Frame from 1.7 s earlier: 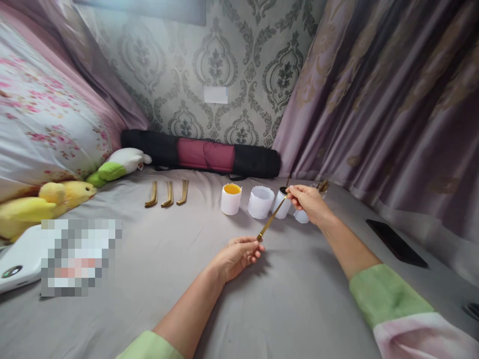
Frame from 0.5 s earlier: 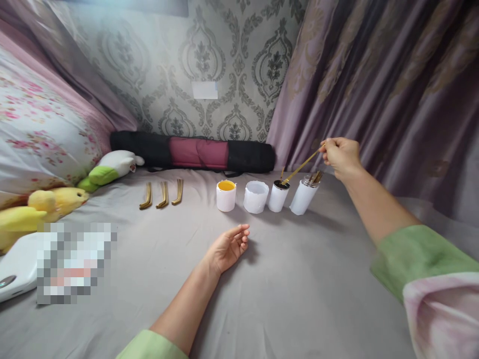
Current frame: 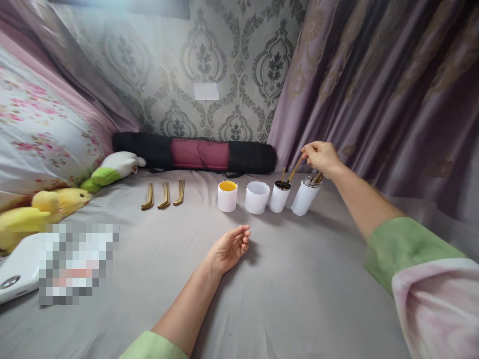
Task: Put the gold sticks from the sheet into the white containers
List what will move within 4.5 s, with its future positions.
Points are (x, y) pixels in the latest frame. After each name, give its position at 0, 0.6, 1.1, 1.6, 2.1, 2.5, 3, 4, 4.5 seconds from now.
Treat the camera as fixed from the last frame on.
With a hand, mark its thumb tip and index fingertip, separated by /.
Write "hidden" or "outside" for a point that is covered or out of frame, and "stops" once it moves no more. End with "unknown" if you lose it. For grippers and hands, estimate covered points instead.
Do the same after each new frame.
gold stick: (296, 168) (289, 173) (287, 176) stops
right hand: (304, 146)/(300, 151) (292, 159)/(290, 164) (287, 165)/(286, 170) (286, 169)/(285, 172) (284, 168)/(283, 172) (281, 169)/(281, 172) (282, 169)/(282, 172) (284, 169)/(283, 172) (287, 168)/(285, 170)

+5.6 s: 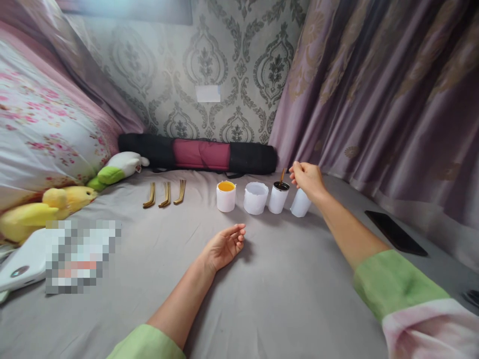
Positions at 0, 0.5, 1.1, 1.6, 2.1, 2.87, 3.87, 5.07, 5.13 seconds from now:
left hand: (240, 228)/(243, 226) (240, 227)/(242, 226) (240, 232)/(242, 225) (236, 224)/(238, 222) (210, 208)/(210, 208) unknown
right hand: (294, 162)/(290, 172) (279, 186)/(276, 198) (253, 214)/(253, 226) (250, 222)/(252, 232) stops

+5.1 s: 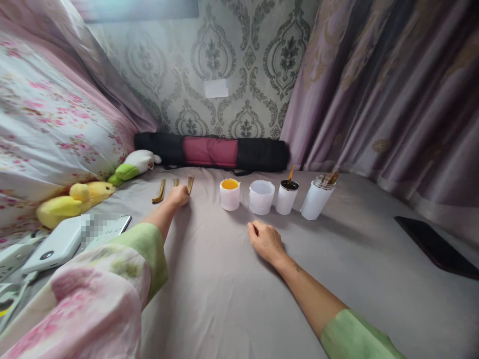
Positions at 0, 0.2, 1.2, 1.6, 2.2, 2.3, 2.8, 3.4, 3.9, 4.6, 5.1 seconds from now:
gold stick: hidden hidden hidden hidden (192, 186) (194, 186) (197, 189) (201, 194) (207, 199) (209, 201) (209, 196)

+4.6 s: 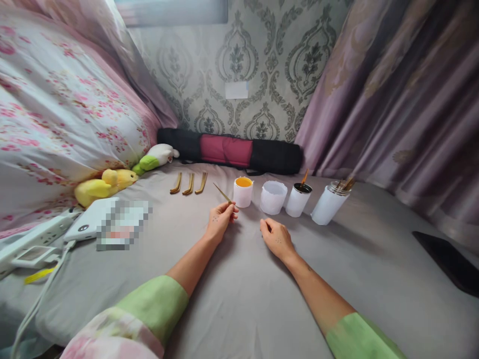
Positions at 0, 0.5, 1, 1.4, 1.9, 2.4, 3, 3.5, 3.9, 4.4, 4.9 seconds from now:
gold stick: (225, 195) (226, 191) (235, 182) (250, 183) (269, 189) (280, 204) (276, 211) (276, 212) (281, 212) stops
left hand: (236, 205)/(237, 204) (238, 207)/(239, 203) (242, 213)/(247, 207) (244, 215)/(250, 210) (246, 219)/(252, 213) (248, 223)/(254, 218) (248, 224)/(253, 221) (249, 223)/(255, 222) (252, 222)/(255, 222) (255, 221)/(257, 222) (258, 224)/(262, 227)
right hand: (263, 221)/(265, 233) (264, 221)/(263, 231) (265, 220)/(262, 226) (267, 219)/(263, 223) (271, 215)/(264, 216) (270, 217)/(265, 212) (269, 217)/(265, 214) (271, 214)/(265, 215) (275, 212)/(270, 214) stops

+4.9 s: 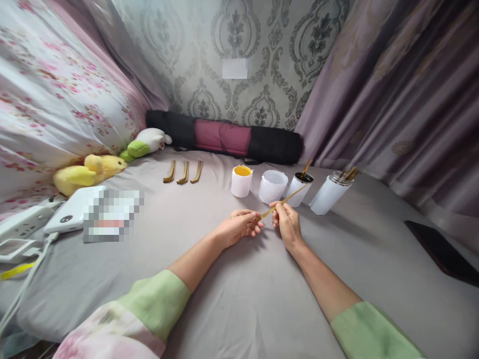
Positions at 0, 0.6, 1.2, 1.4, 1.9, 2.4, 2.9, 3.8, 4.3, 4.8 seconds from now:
gold stick: (282, 201) (281, 201) (279, 202) (278, 204) (280, 205) (279, 209) (281, 208) (280, 209) (292, 207) (320, 189)
left hand: (259, 215)/(263, 217) (260, 226)/(265, 220) (261, 229)/(266, 222) (261, 229)/(266, 223) (261, 231)/(265, 224) (261, 233)/(265, 225) (262, 233)/(266, 226) (261, 233)/(265, 225) (259, 227)/(265, 223) (256, 222)/(261, 218)
right hand: (277, 204)/(271, 207) (276, 205)/(272, 209) (276, 204)/(271, 209) (279, 203)/(272, 208) (288, 197)/(280, 198) (301, 190)/(295, 192) (308, 184)/(303, 189) (305, 181)/(303, 188) (319, 175)/(318, 184) (353, 156)/(350, 165)

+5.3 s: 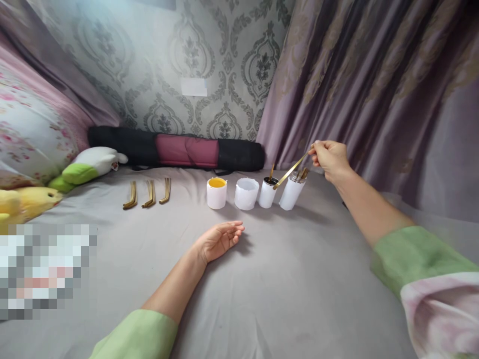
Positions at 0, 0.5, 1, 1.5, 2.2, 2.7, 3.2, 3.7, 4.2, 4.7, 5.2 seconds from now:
gold stick: (292, 169) (290, 163) (283, 167) (277, 171) stops
right hand: (315, 137)/(312, 147) (307, 134)/(305, 142) (291, 149)/(288, 153) (282, 158)/(279, 161) (278, 165)/(275, 169) (277, 165)/(274, 168) (276, 166)/(273, 169) (278, 164)/(274, 168) (287, 156)/(281, 159) (294, 160)/(287, 165) (288, 183)/(282, 192)

